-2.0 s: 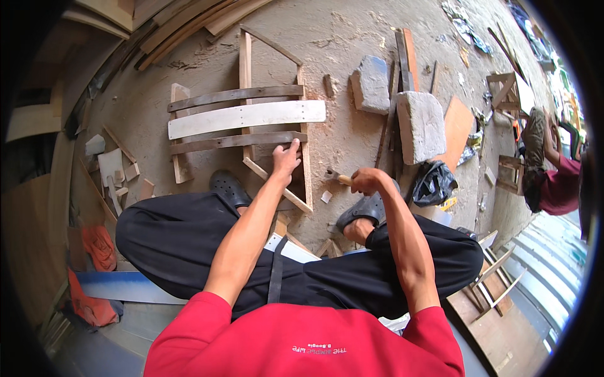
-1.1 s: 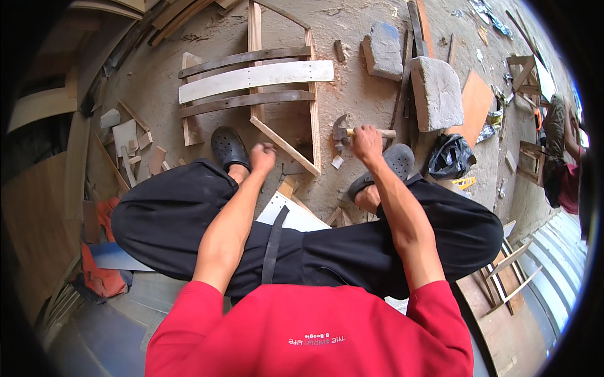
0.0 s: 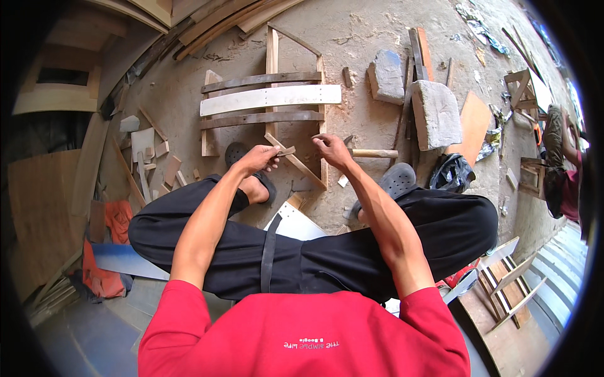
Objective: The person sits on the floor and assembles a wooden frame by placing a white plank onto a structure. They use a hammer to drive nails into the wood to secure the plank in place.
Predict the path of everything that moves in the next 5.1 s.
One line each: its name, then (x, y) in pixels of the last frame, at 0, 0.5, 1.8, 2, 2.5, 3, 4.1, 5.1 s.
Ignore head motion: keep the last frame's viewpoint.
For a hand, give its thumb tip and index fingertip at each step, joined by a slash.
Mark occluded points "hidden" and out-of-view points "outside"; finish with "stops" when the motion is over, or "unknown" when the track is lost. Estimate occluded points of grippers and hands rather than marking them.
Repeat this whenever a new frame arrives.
small dark wood strip: (285, 152) (317, 135) hidden hidden (204, 120) (200, 118) (203, 122) (213, 112)
left hand: (279, 148)/(279, 160) (311, 133)/(314, 138) (206, 119)/(204, 116) (197, 118)/(196, 115) (205, 120)/(207, 114) (200, 120)/(197, 107) (205, 120)/(204, 117) (213, 112)/(212, 110)
right hand: (316, 140)/(315, 138) (324, 137)/(323, 131) (297, 171)/(297, 149) (302, 175)/(302, 153) (303, 175)/(303, 154) (303, 175)/(304, 156) (303, 175)/(303, 156) (301, 155)/(307, 141)

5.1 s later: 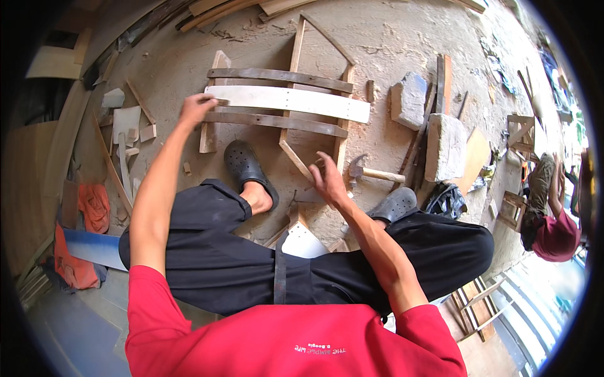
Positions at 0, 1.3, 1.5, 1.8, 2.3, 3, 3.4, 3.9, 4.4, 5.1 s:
small dark wood strip: (218, 102) (337, 123) (337, 123) (337, 124) (337, 124) (339, 125) (339, 122) (340, 123) hidden hidden
left hand: (218, 101)/(215, 98) (335, 129)/(330, 115) (325, 138)/(328, 117) (324, 137)/(325, 123) (329, 138)/(328, 126) (332, 136)/(329, 127) (330, 129)/(328, 127) (329, 128)/(332, 120) (332, 122)/(334, 122) (340, 142)/(331, 130)
right hand: (313, 169)/(321, 154) (345, 123)/(345, 128) (345, 123)/(345, 128) (346, 124)/(346, 128) (347, 124)/(348, 126) (349, 134)/(350, 126) (343, 138)/(352, 125) (345, 138)/(348, 126) (392, 177)/(394, 173) (431, 215)/(434, 210)

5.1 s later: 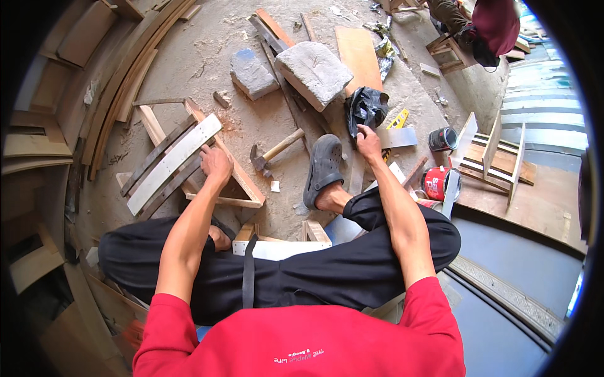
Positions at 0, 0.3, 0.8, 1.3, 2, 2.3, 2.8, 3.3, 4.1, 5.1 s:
left hand: (228, 156)/(215, 155) (233, 156)/(216, 157) (229, 159)/(214, 159) (230, 160)/(213, 158) (234, 163)/(211, 159) (232, 166)/(212, 158) (234, 167)/(216, 153) (236, 167)/(219, 147) (230, 169)/(218, 150) (230, 169)/(217, 151)
right hand: (361, 132)/(362, 125) (366, 129)/(371, 125) (357, 122)/(361, 123) (374, 124)/(375, 121) (362, 121)/(367, 124) (365, 121)/(369, 122) (386, 110)/(387, 109) (332, 91)/(333, 84) (231, 139)/(230, 138) (226, 141)/(227, 139)

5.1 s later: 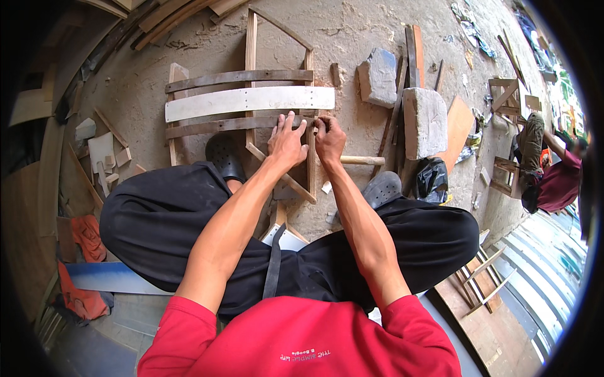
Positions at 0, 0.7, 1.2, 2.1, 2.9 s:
claw hammer with wooden handle: (355, 159) (355, 159) (355, 159) (346, 160) (354, 145)
left hand: (306, 148)/(304, 121) (309, 123)/(308, 115) stops
right hand: (320, 121)/(321, 118) (314, 124)/(313, 117) (319, 128)/(313, 114) (350, 162)/(351, 158) (349, 146)/(354, 162)

